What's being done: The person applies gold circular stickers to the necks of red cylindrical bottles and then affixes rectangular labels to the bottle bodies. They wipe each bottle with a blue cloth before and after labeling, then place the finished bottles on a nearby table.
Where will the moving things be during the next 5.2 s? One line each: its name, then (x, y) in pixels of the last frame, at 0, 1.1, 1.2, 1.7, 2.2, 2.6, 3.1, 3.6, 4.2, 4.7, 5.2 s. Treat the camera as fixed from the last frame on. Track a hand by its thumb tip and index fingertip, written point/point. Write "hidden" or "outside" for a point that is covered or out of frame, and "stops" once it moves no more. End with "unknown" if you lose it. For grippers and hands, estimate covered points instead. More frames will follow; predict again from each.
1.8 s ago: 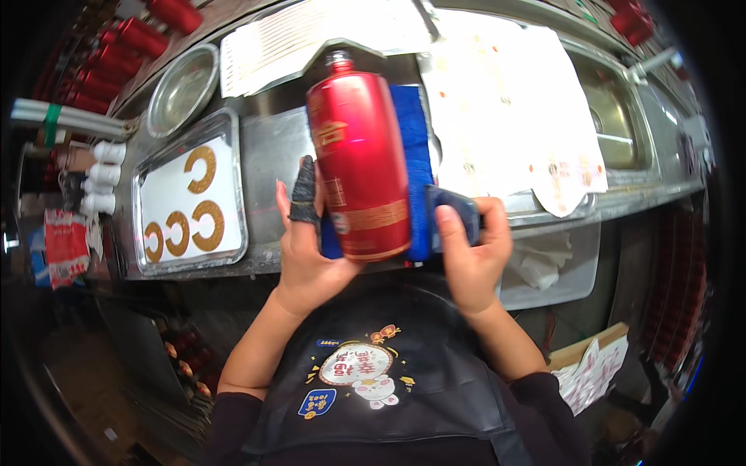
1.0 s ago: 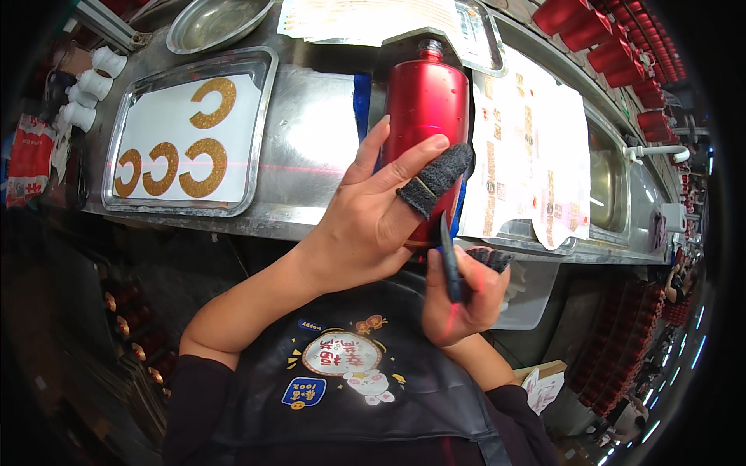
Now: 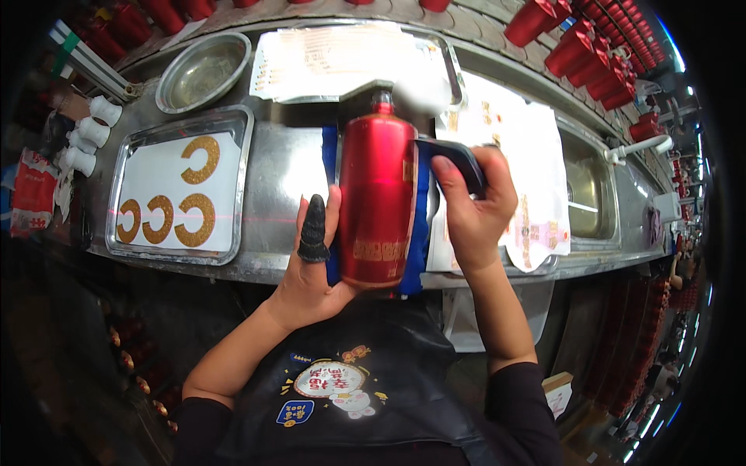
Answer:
red bottle with gold labels: (378, 196) (374, 195) (369, 224) (175, 399) outside (240, 458) hidden hidden hidden hidden hidden
dark blue scraper card: (455, 163) (412, 254) (402, 252) (359, 239) (326, 229) (334, 222) (279, 328) (453, 214) (357, 208) (245, 208) (141, 212)
red metallic bottle: hidden hidden hidden hidden hidden hidden hidden outside (206, 17) (173, 116) (147, 133)
left hand: (367, 284)/(335, 201) (389, 89)/(360, 102) (359, 98)/(345, 111) (180, 405)/(183, 416) outside outside (124, 384)/(123, 375) outside outside (118, 79)/(133, 72) (93, 101)/(122, 74)
right hand: (435, 180)/(451, 174) (381, 268)/(418, 206) (371, 305)/(410, 226) (254, 304)/(244, 279) (284, 205)/(309, 226) (299, 197)/(317, 215) (231, 305)/(224, 291) (440, 172)/(428, 156) (350, 166)/(347, 157) (162, 126)/(170, 38) (117, 168)/(157, 178)

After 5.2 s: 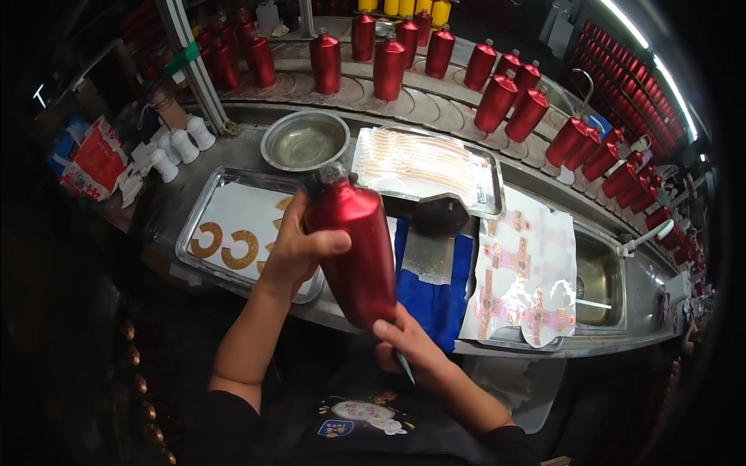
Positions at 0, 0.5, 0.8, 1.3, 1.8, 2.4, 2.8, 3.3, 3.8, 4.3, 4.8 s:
dark blue scraper card: (403, 365) (470, 202) (450, 94) hidden hidden (521, 196) (503, 234) (464, 265) (386, 269) (320, 275) (286, 265)
red metallic bottle: (325, 63) (325, 63) (325, 63) (390, 47) (369, 59) (181, 128) (163, 154) (102, 133) stops
red metallic bottle: (388, 70) (388, 70) (388, 70) (414, 61) (450, 77) (437, 64) (437, 64) (437, 64) (437, 64) hidden hidden
gold C-shaped sticker: (284, 210) (284, 210) (284, 210) (284, 210) (284, 210) (284, 210) (284, 210) (232, 193) (195, 177) (191, 173) (181, 167)
left hand: (350, 245)/(350, 184) (342, 242)/(338, 173) (340, 43)/(329, 40) (419, 38)/(406, 38) (387, 30)/(383, 36) (165, 101)/(164, 104) (149, 126)/(130, 138) (201, 189)/(181, 171) (174, 175)/(163, 169) (171, 173)/(161, 163) (162, 169)/(152, 156)
right hand: (381, 328)/(371, 306) (459, 161)/(487, 136) (427, 65)/(471, 49) (455, 64)/(480, 64) (480, 78)/(503, 74) (524, 155)/(534, 143) (505, 186)/(514, 168) (466, 213)/(481, 189) (393, 222)/(409, 198) (332, 230)/(351, 206) (296, 221)/(312, 200)

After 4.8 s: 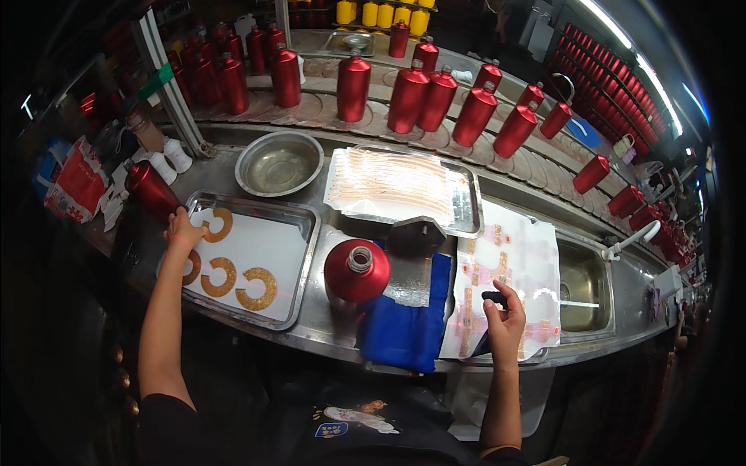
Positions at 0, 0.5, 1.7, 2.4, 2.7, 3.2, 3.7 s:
dark blue scraper card: (484, 344) hidden (309, 407) (313, 286) (325, 275) (315, 287) (306, 280)
red metallic bottle: (356, 271) (356, 271) (356, 271) (356, 271) (356, 271) (346, 256) (331, 253)
gold C-shaped sticker: (216, 224) (194, 210) (296, 335) (316, 260) (327, 260) (326, 259) (312, 256)
left hand: (203, 230)/(183, 212) (178, 209)/(174, 209) (223, 320)/(219, 282) (248, 258)/(234, 235) (240, 255)/(229, 222) (251, 247)/(253, 212) (251, 242)/(251, 208)
right hand: (487, 304)/(495, 283) (442, 323)/(448, 296) (286, 341)/(263, 354) (301, 235)/(300, 197) (309, 224)/(306, 212) (293, 246)/(306, 211) (289, 238)/(295, 210)

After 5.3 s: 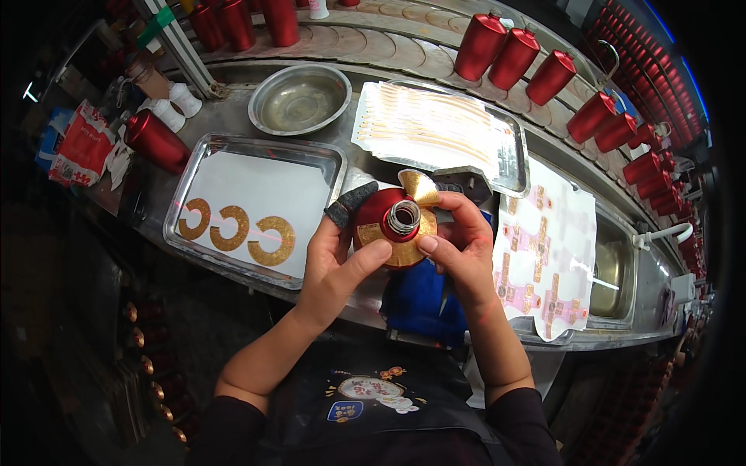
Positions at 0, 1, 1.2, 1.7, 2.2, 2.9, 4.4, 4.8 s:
dark blue scraper card: (445, 297) (458, 289) (464, 286) (467, 289) (476, 294) (497, 312) (568, 295) (577, 294)
red metallic bottle: (393, 227) (409, 223) (414, 223) (420, 226) (428, 230) (446, 238) (519, 251) (516, 253)
gold C-shaped sticker: (400, 241) (416, 237) (422, 237) (430, 239) (437, 244) (466, 256) (551, 271) (549, 273)
left hand: (383, 238)/(378, 193) (408, 244)/(394, 191) (410, 238)/(399, 191) (405, 224)/(407, 193) (449, 262)/(418, 202) (458, 303)/(435, 274) (540, 304)/(526, 279) (543, 286)/(543, 247)
right hand: (418, 238)/(422, 201) (441, 228)/(436, 198) (448, 225)/(442, 197) (448, 232)/(446, 202) (450, 246)/(454, 207) (476, 254)/(481, 212) (564, 250)/(562, 235) (569, 255)/(565, 237)

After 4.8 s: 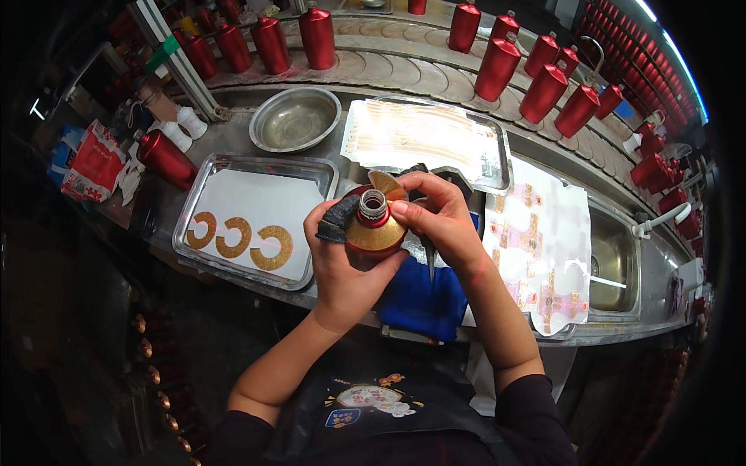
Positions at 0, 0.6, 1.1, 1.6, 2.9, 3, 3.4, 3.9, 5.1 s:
dark blue scraper card: (430, 256) (440, 267) (444, 276) (443, 288) (465, 248) (468, 240) (458, 225) (472, 230) (432, 267)
red metallic bottle: (374, 223) (378, 230) (380, 240) (384, 245) (399, 252) (401, 253) (404, 256) (408, 255) (414, 246)
gold C-shaped sticker: (378, 230) (381, 238) (381, 243) (386, 250) (401, 253) (403, 253) (405, 256) (409, 257) (418, 244)
left hand: (398, 254)/(353, 199) (388, 271)/(366, 194) (377, 276)/(383, 199) (391, 257)/(387, 207) (407, 275)/(397, 211) (404, 281)/(393, 209) (408, 285)/(403, 219) (412, 290)/(406, 222) (431, 277)/(407, 220)
right hand: (393, 205)/(391, 188) (405, 219)/(406, 201) (416, 222)/(411, 205) (411, 237)/(409, 214) (470, 202)/(449, 205) (481, 212)/(465, 210) (449, 229)/(454, 210) (455, 233)/(468, 215) (434, 293)/(426, 281)

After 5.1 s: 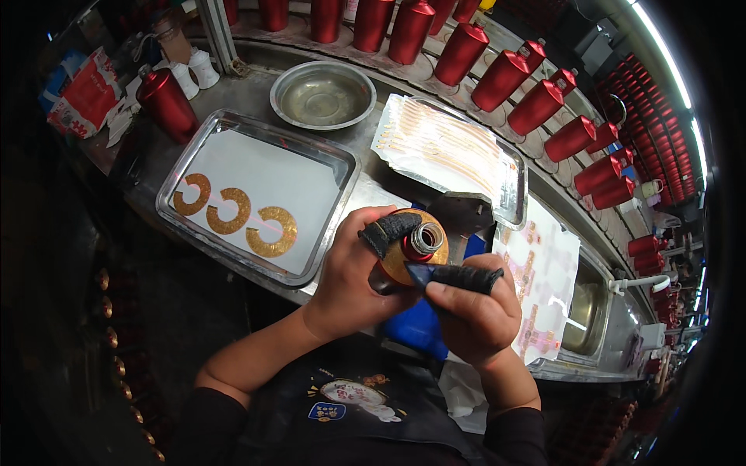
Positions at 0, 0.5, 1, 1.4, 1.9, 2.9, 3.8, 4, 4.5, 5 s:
dark blue scraper card: (429, 277) (432, 283) (423, 286) (421, 289) (406, 288) (481, 231) (418, 213) (435, 207) (382, 322) (483, 320)
red metallic bottle: (410, 249) (407, 252) (414, 254) (408, 252) (406, 248) (396, 269) (390, 266) (394, 260) (400, 251) (411, 259)
gold C-shaped sticker: (415, 248) (410, 249) (416, 253) (412, 251) (409, 247) (401, 269) (394, 267) (397, 261) (405, 246) (421, 177)
left hand: (419, 284)/(410, 222) (420, 288)/(390, 210) (416, 305)/(410, 223) (417, 287)/(393, 215) (416, 291)/(393, 216) (382, 319)/(402, 218) (382, 318)/(385, 217) (395, 306)/(395, 225) (407, 285)/(376, 215) (435, 266)/(395, 191)
right hand: (423, 303)/(422, 292) (430, 293)/(431, 290) (418, 298)/(422, 293) (418, 300)/(423, 293) (405, 305)/(405, 291) (472, 219)/(480, 212) (397, 207)/(404, 189) (425, 215)/(429, 200) (382, 335)/(371, 333) (488, 300)/(486, 298)

